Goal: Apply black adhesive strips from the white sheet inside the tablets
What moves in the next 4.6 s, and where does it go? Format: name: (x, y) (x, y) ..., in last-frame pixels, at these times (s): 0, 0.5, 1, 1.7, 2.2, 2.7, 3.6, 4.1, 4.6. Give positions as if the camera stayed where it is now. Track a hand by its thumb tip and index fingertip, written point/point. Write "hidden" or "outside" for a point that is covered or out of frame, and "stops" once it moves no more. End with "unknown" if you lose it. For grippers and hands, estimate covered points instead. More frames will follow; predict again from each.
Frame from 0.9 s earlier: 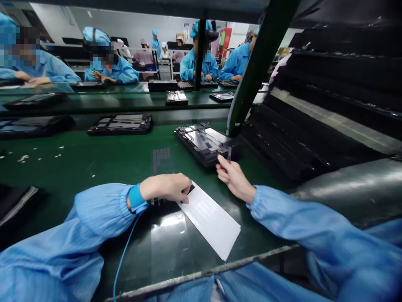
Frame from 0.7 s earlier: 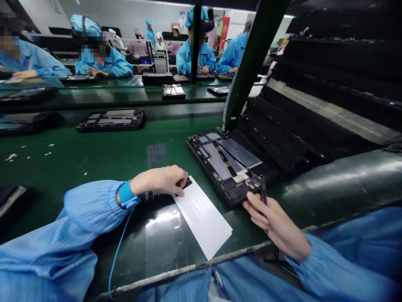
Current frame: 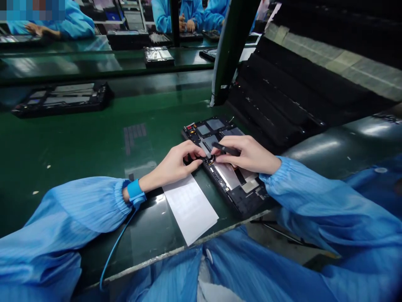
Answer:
black tweezers: (226, 150) (224, 151) (247, 148) (239, 155) (237, 154) (237, 153) (236, 155) (237, 154) (237, 158)
left hand: (201, 161)/(205, 158) (209, 158)/(209, 160) (210, 156)/(207, 160) (209, 156)/(207, 159) (208, 155)/(208, 159) (209, 155)/(207, 158) (209, 154)/(207, 158) (209, 155)/(207, 159) (208, 160)/(208, 161)
right hand: (216, 159)/(213, 156) (214, 158)/(212, 156) (225, 154)/(226, 154) (216, 160)/(220, 159) (214, 160)/(220, 158) (214, 157)/(220, 157) (212, 159)/(218, 158) (214, 158)/(219, 160) (214, 161)/(220, 162)

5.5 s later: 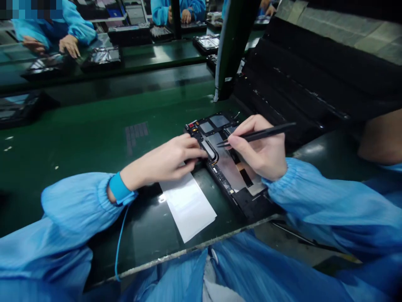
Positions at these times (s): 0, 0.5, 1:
black tweezers: (258, 135) (139, 140) (157, 144)
left hand: (196, 160)/(209, 160) (137, 156)/(133, 144) (156, 161)/(154, 158)
right hand: (230, 140)/(236, 142) (129, 151)/(135, 153) (145, 163)/(151, 162)

